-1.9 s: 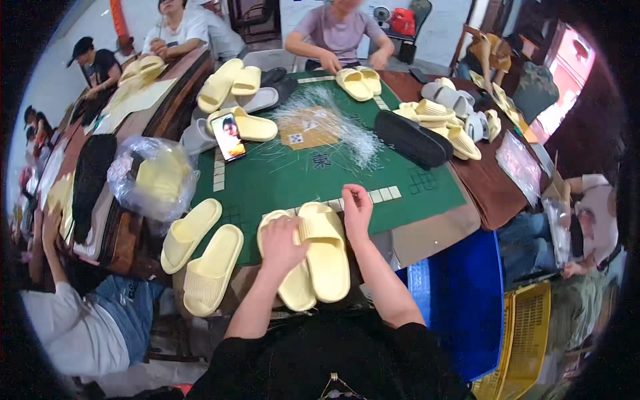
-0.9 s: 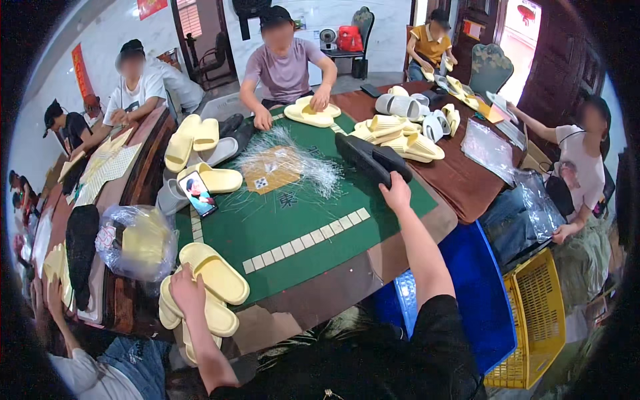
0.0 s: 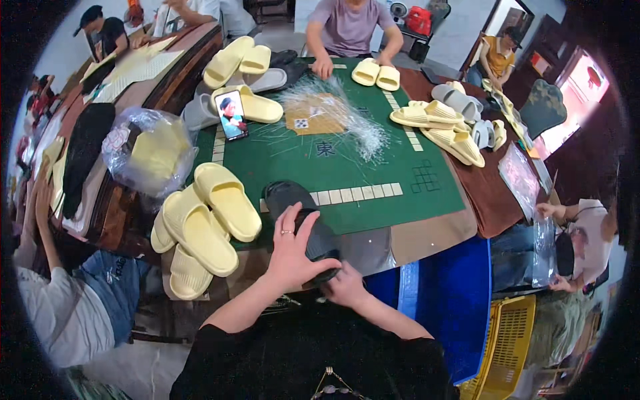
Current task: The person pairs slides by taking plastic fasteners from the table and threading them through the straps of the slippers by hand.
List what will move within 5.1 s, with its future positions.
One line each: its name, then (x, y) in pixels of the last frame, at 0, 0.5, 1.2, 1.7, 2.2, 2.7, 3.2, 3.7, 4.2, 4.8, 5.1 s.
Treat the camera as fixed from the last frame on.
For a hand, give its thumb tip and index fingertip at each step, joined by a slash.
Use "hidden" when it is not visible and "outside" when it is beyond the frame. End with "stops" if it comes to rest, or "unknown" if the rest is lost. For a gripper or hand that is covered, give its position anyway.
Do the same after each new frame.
black slide: (296, 222) (289, 223) (316, 261) (324, 258) (340, 260) (284, 231) (283, 230) stops
black slide: (312, 240) (300, 250) (320, 228) (339, 215) (400, 222) (328, 236) (339, 215) stops
left hand: (335, 262)/(316, 213) (312, 247)/(298, 236) (323, 265)/(311, 265) (340, 268)/(318, 260) (315, 293)/(315, 282) (270, 243)/(275, 241) (270, 242)/(276, 241) (271, 241)/(278, 241) (275, 240)/(281, 235) (247, 333)/(264, 324) (207, 338)/(216, 329)
right hand: (324, 283)/(320, 273) (326, 255)/(331, 237) (338, 246)/(318, 252) (342, 246)/(328, 236) (408, 231)/(386, 226) (339, 239)/(348, 216) (376, 186)/(380, 180) (433, 198)/(430, 199) (413, 198)/(411, 201) (410, 196)/(409, 197) (414, 199)/(412, 202)

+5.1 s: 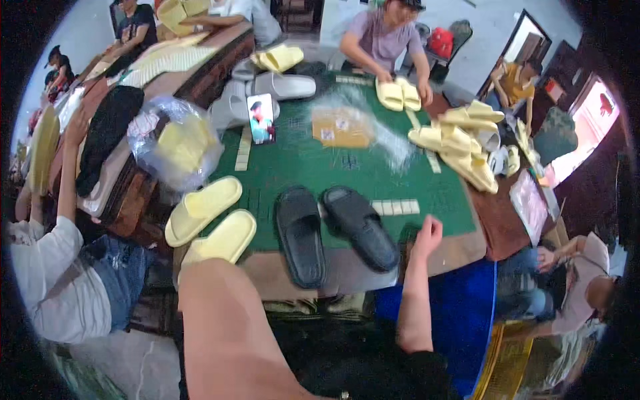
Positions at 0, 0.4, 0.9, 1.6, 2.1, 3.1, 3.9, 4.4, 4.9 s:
black slide: (301, 237) (301, 237) (301, 237) (301, 237) (301, 237) (301, 237) (304, 233) (321, 241) (318, 241)
left hand: (255, 332)/(269, 321) (223, 395)/(231, 389) outside (241, 362)/(255, 346) (322, 280)/(323, 264) (294, 283)/(296, 278) (296, 192)/(291, 186) (308, 196)/(306, 196) (305, 201)/(304, 202)
right hand: (427, 215)/(425, 218) (424, 208)/(423, 210) (425, 205)/(424, 206) (423, 205)/(421, 206) (387, 238)/(383, 241) (323, 291)/(318, 284) (318, 249)/(324, 251) (314, 238)/(319, 241) (314, 230)/(322, 236)

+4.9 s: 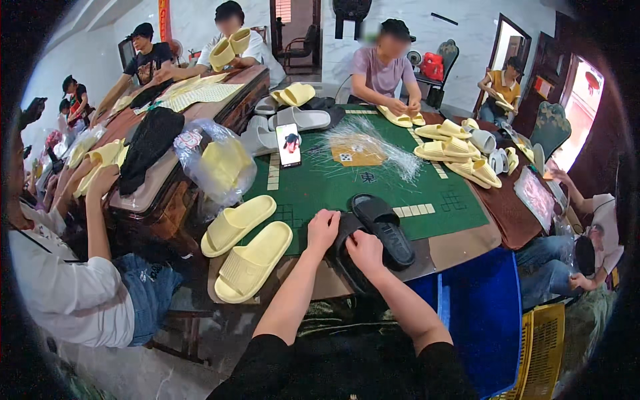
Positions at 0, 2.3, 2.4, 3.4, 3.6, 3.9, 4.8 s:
black slide: (350, 250) (351, 265) (350, 268) (354, 281) stops
black slide: (383, 230) (378, 226) (378, 228) (379, 239) (373, 238) (380, 257) (380, 257)
left hand: (337, 212)/(336, 215) (357, 202)/(356, 207) (359, 205)/(358, 210) (364, 209)/(364, 212) (360, 205)/(360, 209) (356, 205)/(355, 209) (340, 206)/(340, 203)
right hand: (347, 237)/(354, 243) (370, 229)/(367, 232) (372, 233)/(369, 235) (391, 229)/(391, 231) (391, 234)/(394, 228) (392, 213)/(393, 209) (350, 209)/(350, 211)

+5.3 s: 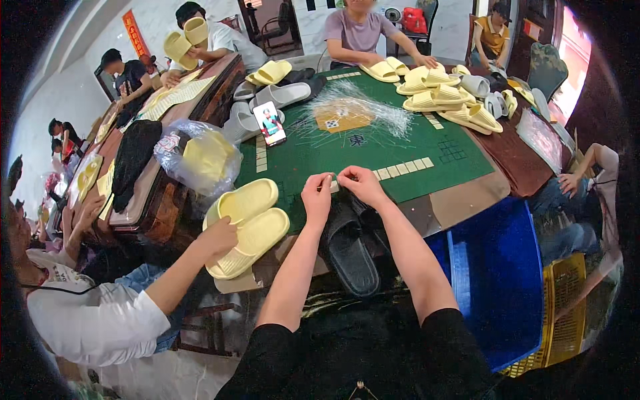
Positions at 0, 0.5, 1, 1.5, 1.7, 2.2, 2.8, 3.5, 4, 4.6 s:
black slide: (349, 250) (349, 250) (349, 250) (349, 250) (349, 250) (349, 250) (349, 250) (351, 257) (248, 241) (229, 237)
black slide: (372, 222) (372, 222) (372, 222) (372, 222) (372, 222) (372, 222) (372, 222) (370, 250) (265, 205) (255, 210)
left hand: (329, 176)/(329, 173) (331, 176)/(330, 173) (331, 177)/(331, 173) (332, 179)/(332, 175) (333, 180)/(333, 178) (337, 180)/(336, 180) (332, 180)/(331, 180) (363, 222)/(357, 199) (242, 204)/(242, 185) (334, 206)/(338, 191)
right hand: (340, 177)/(341, 179) (339, 179)/(341, 180) (339, 178)/(341, 179) (340, 179)/(341, 180) (341, 180)/(342, 182) (342, 179)/(345, 180) (340, 180)/(342, 180) (352, 206)/(355, 195) outside (401, 390)/outside

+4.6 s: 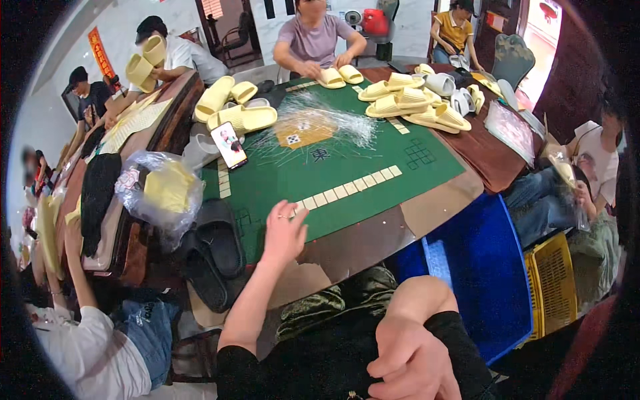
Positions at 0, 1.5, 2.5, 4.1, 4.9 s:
yellow slide: (395, 108) (402, 116) (266, 200) (280, 230) (282, 234)
yellow slide: (408, 99) (419, 105) (305, 225) (311, 218) (311, 218)
left hand: (302, 227)/(304, 211) (304, 238)/(305, 232) (301, 223)/(275, 201) (276, 231)/(268, 210) (281, 226)/(271, 206)
right hand: outside (412, 115)/(411, 120) (314, 228)/(311, 204) (362, 175)/(363, 165) (431, 187)/(431, 192)

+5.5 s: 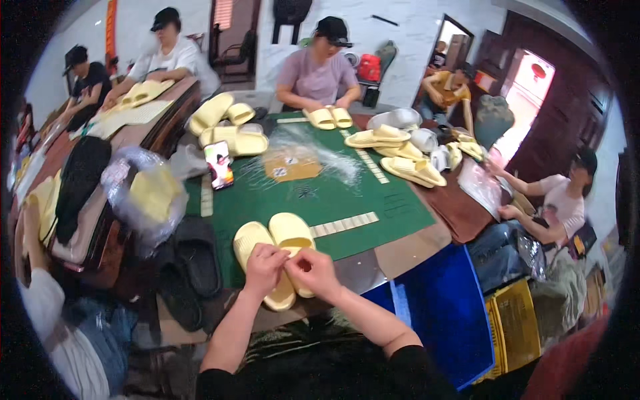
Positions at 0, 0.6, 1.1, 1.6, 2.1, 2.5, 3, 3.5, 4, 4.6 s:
yellow slide: (260, 260) (260, 260) (270, 268) (280, 274) (283, 279) stops
yellow slide: (295, 246) (295, 246) (295, 246) (295, 246) (295, 246) (295, 246) (295, 246) (310, 251) stops
clear plastic fastener: (287, 258) (281, 264) (283, 279) (267, 257) hidden hidden hidden hidden hidden hidden
left hand: (284, 262)/(286, 251) (263, 248)/(266, 246) (252, 237)/(248, 232) (257, 239)/(256, 234) (238, 235)/(233, 226) (249, 236)/(250, 235) (253, 229)/(255, 230) (285, 228)/(283, 231) (288, 229)/(288, 231) (287, 227)/(289, 229)
right hand: (288, 263)/(294, 263) (293, 271)/(298, 271) (288, 281)/(294, 284) (274, 264)/(283, 267) (350, 254)/(346, 257) (383, 230)/(380, 233) (319, 250)/(320, 252) (300, 247)/(299, 251) (299, 247)/(296, 248) (296, 241)/(298, 237)

